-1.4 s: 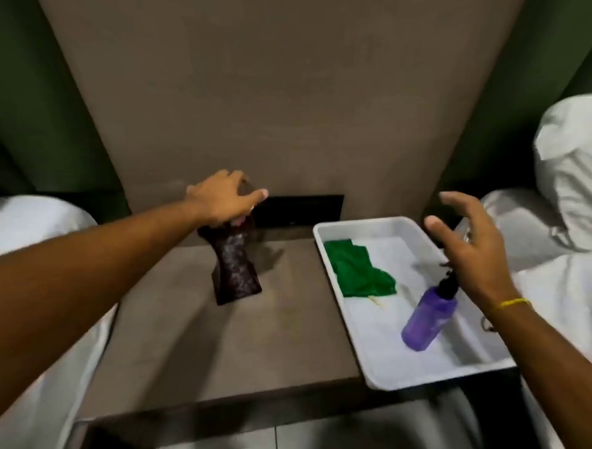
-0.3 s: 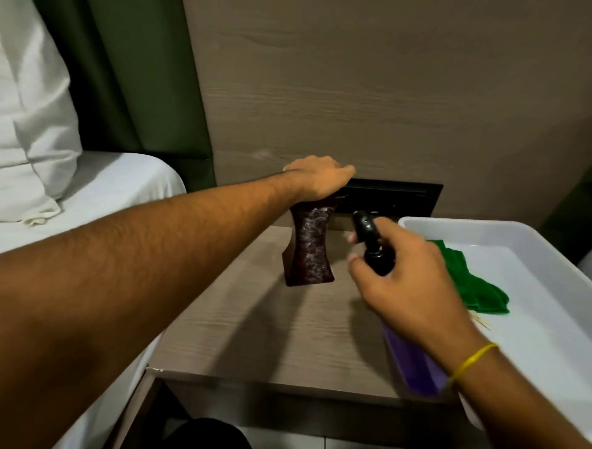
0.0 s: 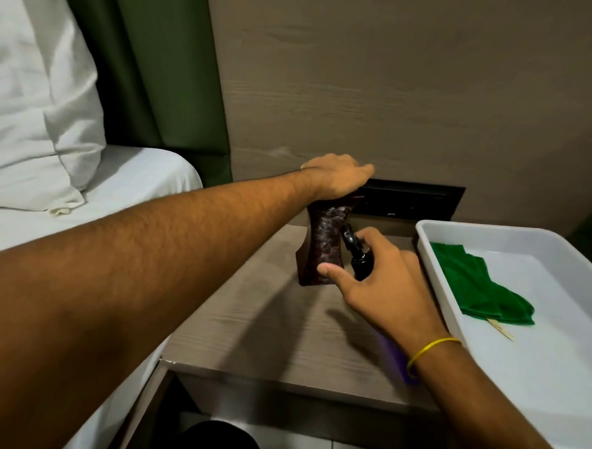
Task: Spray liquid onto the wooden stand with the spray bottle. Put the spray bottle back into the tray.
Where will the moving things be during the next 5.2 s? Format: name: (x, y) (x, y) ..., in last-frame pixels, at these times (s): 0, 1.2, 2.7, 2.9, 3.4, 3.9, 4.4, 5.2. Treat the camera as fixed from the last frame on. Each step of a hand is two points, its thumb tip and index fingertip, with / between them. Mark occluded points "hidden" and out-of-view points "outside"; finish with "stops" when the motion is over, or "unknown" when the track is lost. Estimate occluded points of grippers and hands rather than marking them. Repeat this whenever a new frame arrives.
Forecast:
purple spray bottle: (385, 317) (400, 320) (402, 340) (401, 353) (397, 342) (395, 325) (410, 332) outside
right hand: (319, 264)/(347, 244) (350, 295)/(357, 252) (359, 321)/(360, 289) (359, 337)/(359, 302) (355, 320)/(355, 281) (356, 303)/(364, 259) (367, 303)/(383, 265) outside

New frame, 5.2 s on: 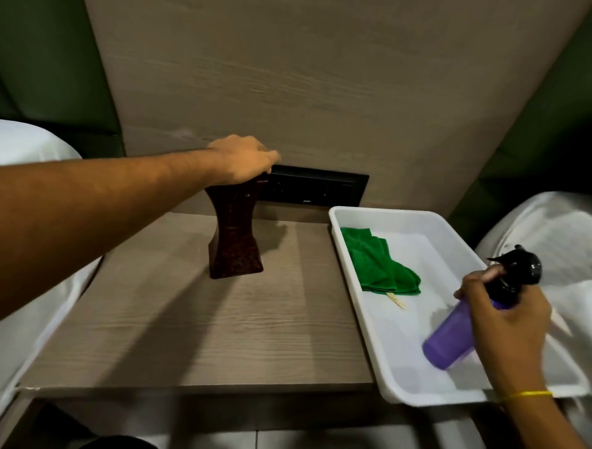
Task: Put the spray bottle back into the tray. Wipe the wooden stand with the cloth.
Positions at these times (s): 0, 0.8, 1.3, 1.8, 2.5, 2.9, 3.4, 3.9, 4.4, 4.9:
purple spray bottle: (472, 319) (432, 338) stops
green cloth: (377, 266) (364, 257) (372, 234) (238, 190) (230, 259) (242, 276) (288, 231) (248, 245) (257, 281) (240, 178)
left hand: (277, 154)/(267, 178) (279, 152)/(268, 175) (278, 152)/(266, 177) (270, 150)/(265, 175) (279, 155)/(269, 170) (277, 152)/(270, 172) (276, 144)/(269, 172) (283, 131)/(273, 172) (283, 134)/(267, 161) unknown
right hand: (470, 279)/(470, 278) (344, 258)/(356, 253) (389, 223)/(387, 216) (251, 221)/(238, 198) (232, 280)/(222, 277) (234, 260)/(225, 264) (303, 223)/(311, 210) (249, 245)/(263, 231) (266, 258)/(256, 255) (229, 216)/(228, 192)

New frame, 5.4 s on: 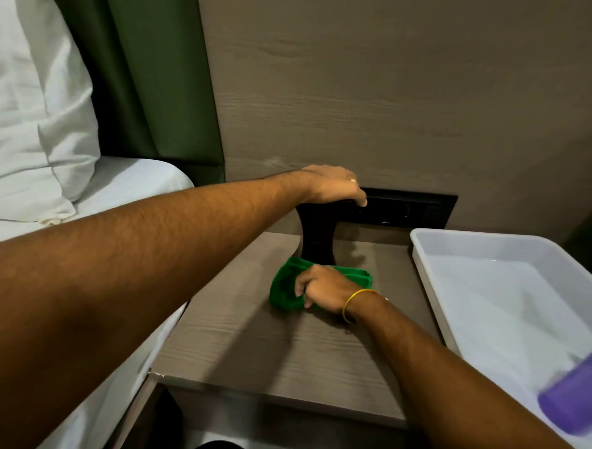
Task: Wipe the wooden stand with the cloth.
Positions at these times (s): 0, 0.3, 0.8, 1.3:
green cloth: (310, 280) (325, 302) (517, 234) (457, 294)
left hand: (361, 195)/(354, 203) (363, 201)/(353, 202) (367, 197)/(355, 199) (374, 183)/(358, 186)
right hand: (308, 299)/(299, 301) (327, 287)/(305, 286) (501, 211)/(496, 214) (430, 243)/(432, 266)

